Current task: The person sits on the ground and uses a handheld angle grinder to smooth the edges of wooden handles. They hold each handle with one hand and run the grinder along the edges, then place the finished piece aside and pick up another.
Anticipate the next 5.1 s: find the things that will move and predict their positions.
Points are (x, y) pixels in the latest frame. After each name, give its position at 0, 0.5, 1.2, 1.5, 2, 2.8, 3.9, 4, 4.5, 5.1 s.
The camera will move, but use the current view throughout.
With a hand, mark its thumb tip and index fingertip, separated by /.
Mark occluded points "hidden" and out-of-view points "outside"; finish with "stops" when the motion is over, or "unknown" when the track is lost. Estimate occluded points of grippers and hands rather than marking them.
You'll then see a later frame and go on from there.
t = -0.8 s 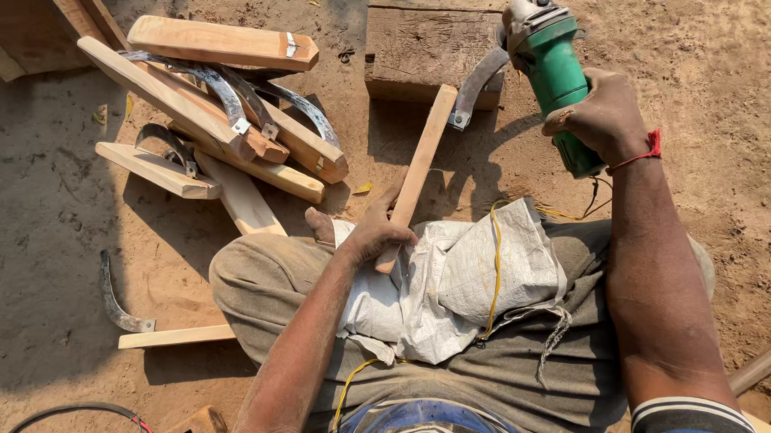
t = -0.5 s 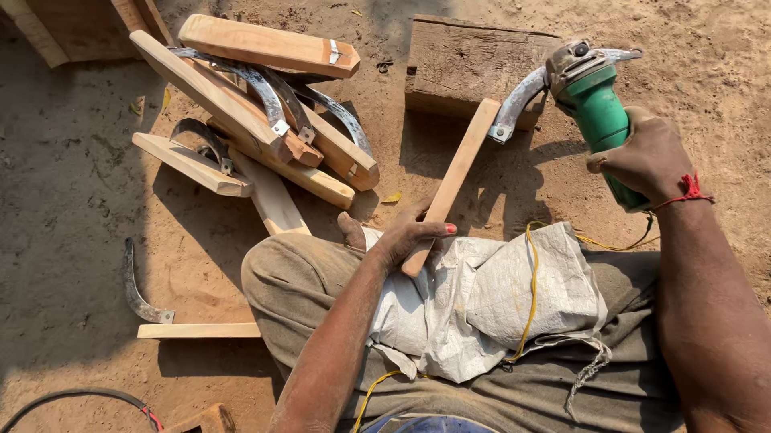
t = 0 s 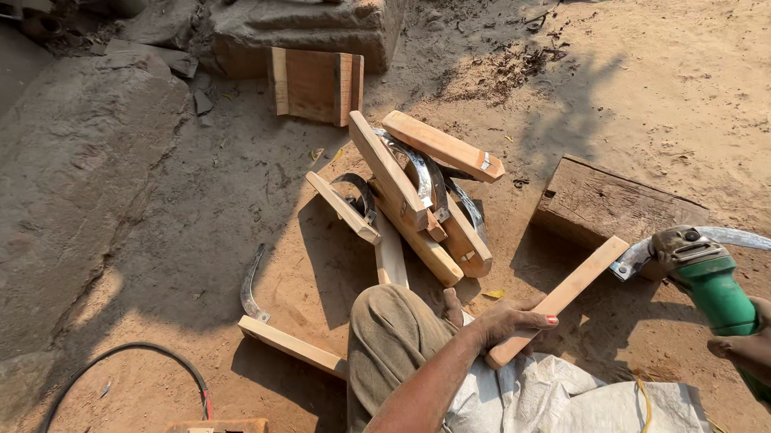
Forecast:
green angle grinder: (719, 297) (709, 301) (731, 319) (727, 317) (720, 314) (695, 307) (718, 293) (728, 292) (700, 297) (760, 281)
wooden handle with curved metal blade: (571, 289) (558, 293) (557, 294) (557, 295) (556, 300) (567, 306) (565, 303) (563, 301) (556, 305) (550, 329)
left hand: (554, 322)/(555, 302) (533, 318)/(530, 330) (539, 318)/(533, 334) (541, 317)/(534, 332) (546, 333)/(541, 337) (557, 359)/(540, 335) (558, 338)/(539, 347) (559, 327)/(540, 347) (556, 330)/(534, 359) (547, 356)/(509, 359)
right hand: (689, 348)/(708, 313) (713, 354)/(732, 317) (721, 368)/(736, 330) (716, 367)/(736, 330) (714, 360)/(732, 323) (695, 350)/(715, 310) (710, 345)/(735, 314) (718, 351)/(739, 320) (700, 350)/(724, 314) (734, 325)/outside

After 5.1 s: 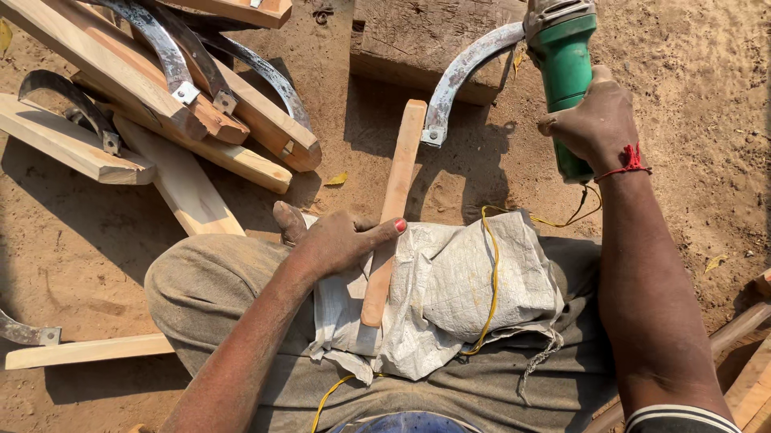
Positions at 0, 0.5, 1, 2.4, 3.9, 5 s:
green angle grinder: (565, 72) (511, 90) (564, 77) (568, 89) (544, 101) (526, 124)
wooden handle with curved metal blade: (398, 192) (406, 201) (417, 209) (420, 212) (402, 216) (379, 178)
left hand: (401, 226)/(370, 236) (428, 215)/(412, 195) (434, 229)/(400, 203) (437, 191)/(425, 198) (419, 175)/(423, 201) (390, 151)/(406, 187)
right hand: (546, 126)/(579, 86) (509, 143)/(531, 87) (546, 132)/(572, 86) (552, 134)/(581, 94) (533, 146)/(558, 99) (521, 167)/(535, 121)

